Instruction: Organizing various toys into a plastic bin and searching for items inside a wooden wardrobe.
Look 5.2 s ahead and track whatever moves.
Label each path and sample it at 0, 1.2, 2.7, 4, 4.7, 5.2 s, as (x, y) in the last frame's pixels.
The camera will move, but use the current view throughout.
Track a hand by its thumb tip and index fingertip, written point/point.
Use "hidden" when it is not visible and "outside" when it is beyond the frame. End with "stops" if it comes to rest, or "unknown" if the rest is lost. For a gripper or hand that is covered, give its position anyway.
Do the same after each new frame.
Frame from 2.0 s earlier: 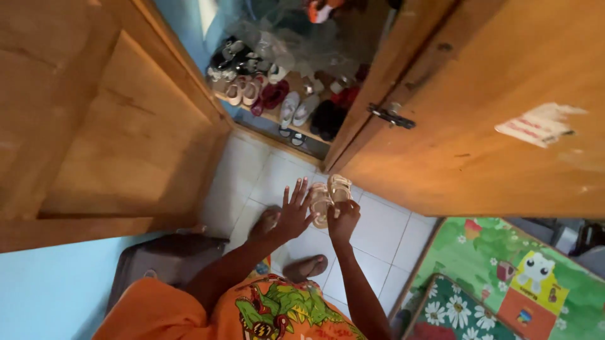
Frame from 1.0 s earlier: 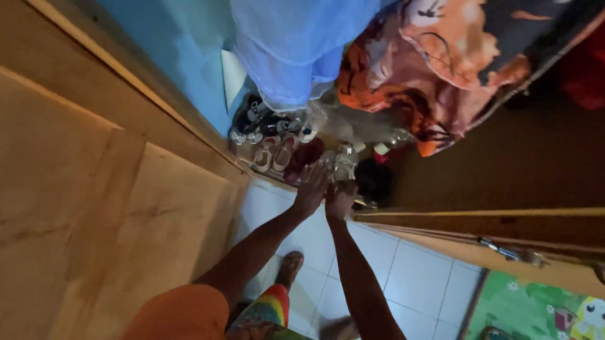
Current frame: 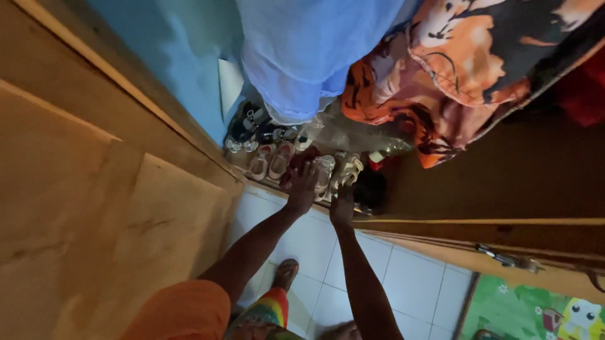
plain wooden wardrobe door: (104, 208) (104, 208) outside outside outside (385, 244)
left hand: (318, 195)/(319, 167) outside outside outside outside outside
right hand: (331, 196)/(340, 182) outside outside outside outside (455, 301)/(459, 288)

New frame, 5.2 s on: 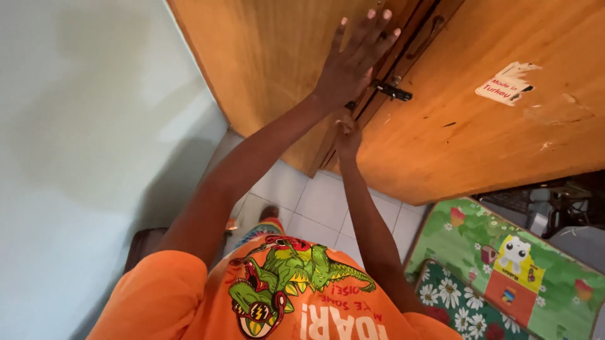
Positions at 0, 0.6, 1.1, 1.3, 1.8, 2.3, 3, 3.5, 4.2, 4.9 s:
plain wooden wardrobe door: (288, 66) (284, 25) (279, 14) (279, 11) (283, 5) (283, 5) (283, 5) (283, 5) hidden hidden
left hand: (361, 48)/(397, 32) (384, 50)/(402, 5) (384, 44)/(398, 1) (381, 40)/outside (386, 88)/(406, 55) (411, 163)/(447, 144) (464, 325)/(522, 337) outside outside outside
right hand: (340, 122)/(344, 117) (342, 95)/(340, 94) (347, 95)/(346, 92) (350, 98)/(349, 94) (367, 114)/(368, 106) (405, 198)/(408, 198) outside outside outside outside

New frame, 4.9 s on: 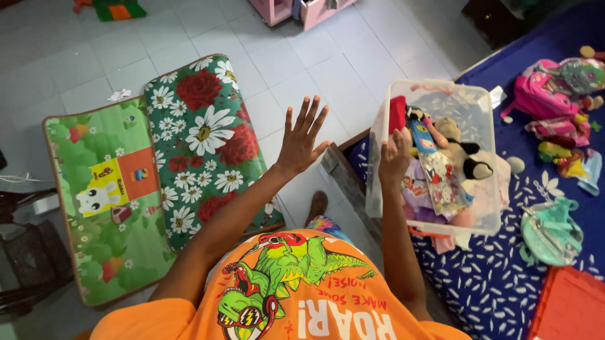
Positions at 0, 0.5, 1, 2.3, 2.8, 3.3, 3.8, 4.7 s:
left hand: (331, 143)/(327, 106) (328, 59)/(323, 14) (338, 8)/outside outside outside outside outside outside
right hand: (386, 141)/(396, 130) (386, 64)/(400, 50) (395, 19)/(407, 5) outside outside outside outside outside

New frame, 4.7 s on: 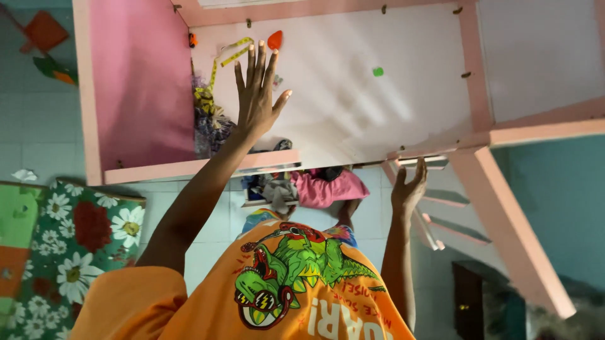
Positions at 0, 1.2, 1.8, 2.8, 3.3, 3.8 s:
small clear toy with mint-green ears: (278, 82) (278, 82) (278, 82) (278, 82) (296, 76) (321, 66)
small green plastic flower toy: (378, 71) (378, 71) (378, 71) (378, 71) (378, 71) (366, 76)
left hand: (291, 90)/(273, 51) (347, 85)/(333, 65) (313, 83)/(302, 63) (273, 86)/(268, 71) (300, 79)/(285, 69) (326, 70)/(311, 59)
right hand: (404, 167)/(422, 156) (373, 122)/(386, 103) (332, 106)/(342, 81) (341, 108)/(351, 92) (364, 80)/(374, 65) (365, 79)/(365, 71)

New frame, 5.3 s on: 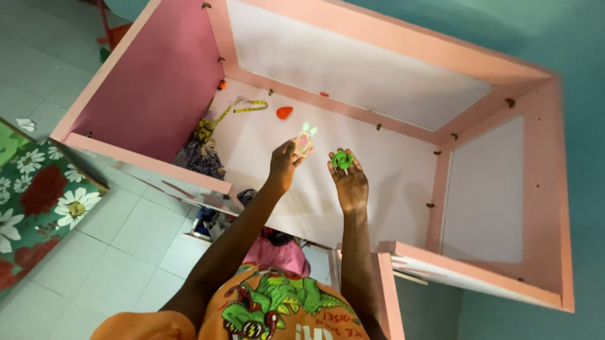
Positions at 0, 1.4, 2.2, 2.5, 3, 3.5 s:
small clear toy with mint-green ears: (304, 140) (28, 200) outside outside outside outside
small green plastic flower toy: (341, 161) (107, 171) (20, 301) outside outside outside
left hand: (292, 140)/(303, 137) outside/(28, 196) outside outside outside outside
right hand: (354, 163)/(348, 151) (134, 164)/(126, 149) (46, 279)/(31, 269) outside outside outside

